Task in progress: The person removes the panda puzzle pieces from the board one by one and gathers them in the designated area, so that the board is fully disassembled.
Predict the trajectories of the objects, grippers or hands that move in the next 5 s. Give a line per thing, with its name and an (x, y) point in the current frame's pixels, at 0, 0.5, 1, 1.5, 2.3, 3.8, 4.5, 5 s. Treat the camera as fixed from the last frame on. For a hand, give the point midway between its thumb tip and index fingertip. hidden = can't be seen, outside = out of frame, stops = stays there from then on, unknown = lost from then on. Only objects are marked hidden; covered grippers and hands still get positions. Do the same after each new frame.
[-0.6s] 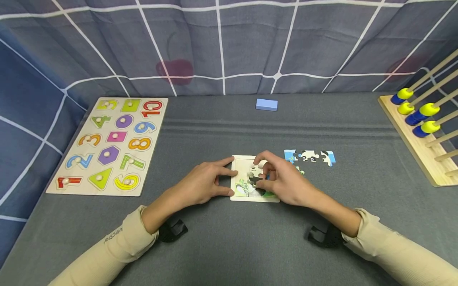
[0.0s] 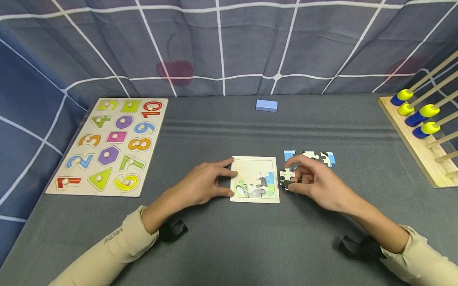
black and white panda center puzzle piece: (288, 178) (310, 178) (311, 174) (311, 174) hidden (311, 172) stops
right hand: (287, 181) (310, 180) (310, 175) (310, 174) (299, 176) (263, 184) (262, 182) (264, 179)

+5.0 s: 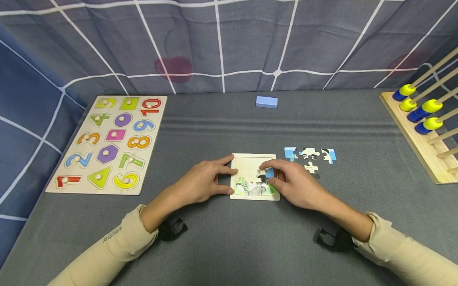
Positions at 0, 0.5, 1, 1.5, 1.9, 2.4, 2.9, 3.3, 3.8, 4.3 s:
blue and black panda edge puzzle piece: (267, 174) (276, 173) (304, 173) (330, 171) stops
right hand: (264, 176) (273, 174) (300, 174) (327, 170) (330, 171) (331, 170) (331, 169) (332, 172) (325, 170) (275, 186)

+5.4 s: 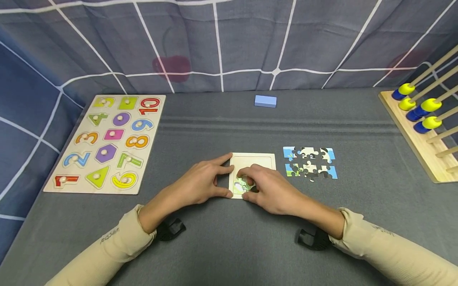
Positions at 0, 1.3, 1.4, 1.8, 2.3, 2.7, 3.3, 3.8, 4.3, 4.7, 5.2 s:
green corner puzzle piece with white patch: (240, 187) (242, 184) (244, 184) (261, 187) (288, 189) (294, 189) (294, 187) (294, 187) (291, 187) hidden hidden
right hand: (239, 190) (242, 183) (244, 182) (261, 184) (288, 187) (295, 185) (294, 188) (291, 187) (277, 190) (256, 190) (252, 191)

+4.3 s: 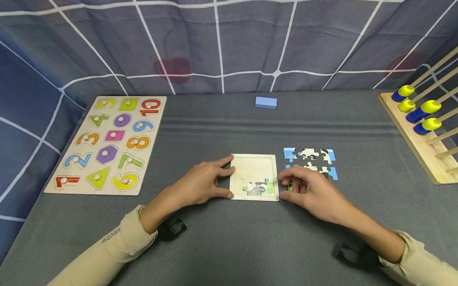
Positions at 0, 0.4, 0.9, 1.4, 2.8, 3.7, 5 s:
panda body and grass edge puzzle piece: (254, 190) (254, 190) (254, 190) (254, 190) (253, 189) (254, 188) (304, 192)
right hand: (278, 191) (257, 191) (252, 192) (253, 193) (254, 190) (256, 187) (303, 188)

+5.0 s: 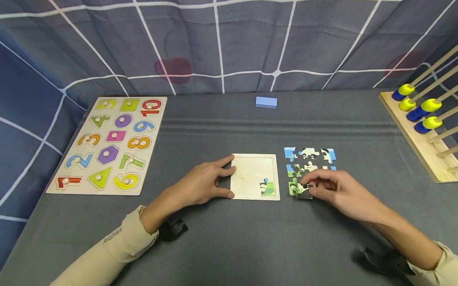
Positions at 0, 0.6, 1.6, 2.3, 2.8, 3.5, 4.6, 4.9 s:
panda body and grass edge puzzle piece: (304, 191) (314, 191) (315, 191) hidden hidden hidden hidden hidden
right hand: (304, 188) (317, 191) (313, 193) (290, 188) (266, 189) (265, 190) (268, 187) (274, 183)

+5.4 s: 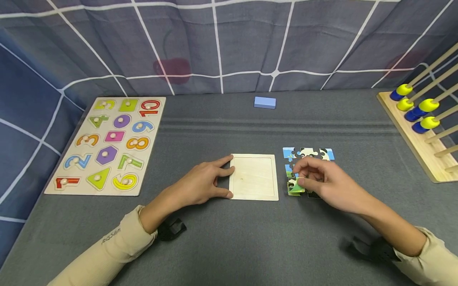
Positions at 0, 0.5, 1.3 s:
green corner puzzle piece with blue tab: (298, 185) (330, 190) (335, 194)
right hand: (295, 180) (327, 184) (334, 190)

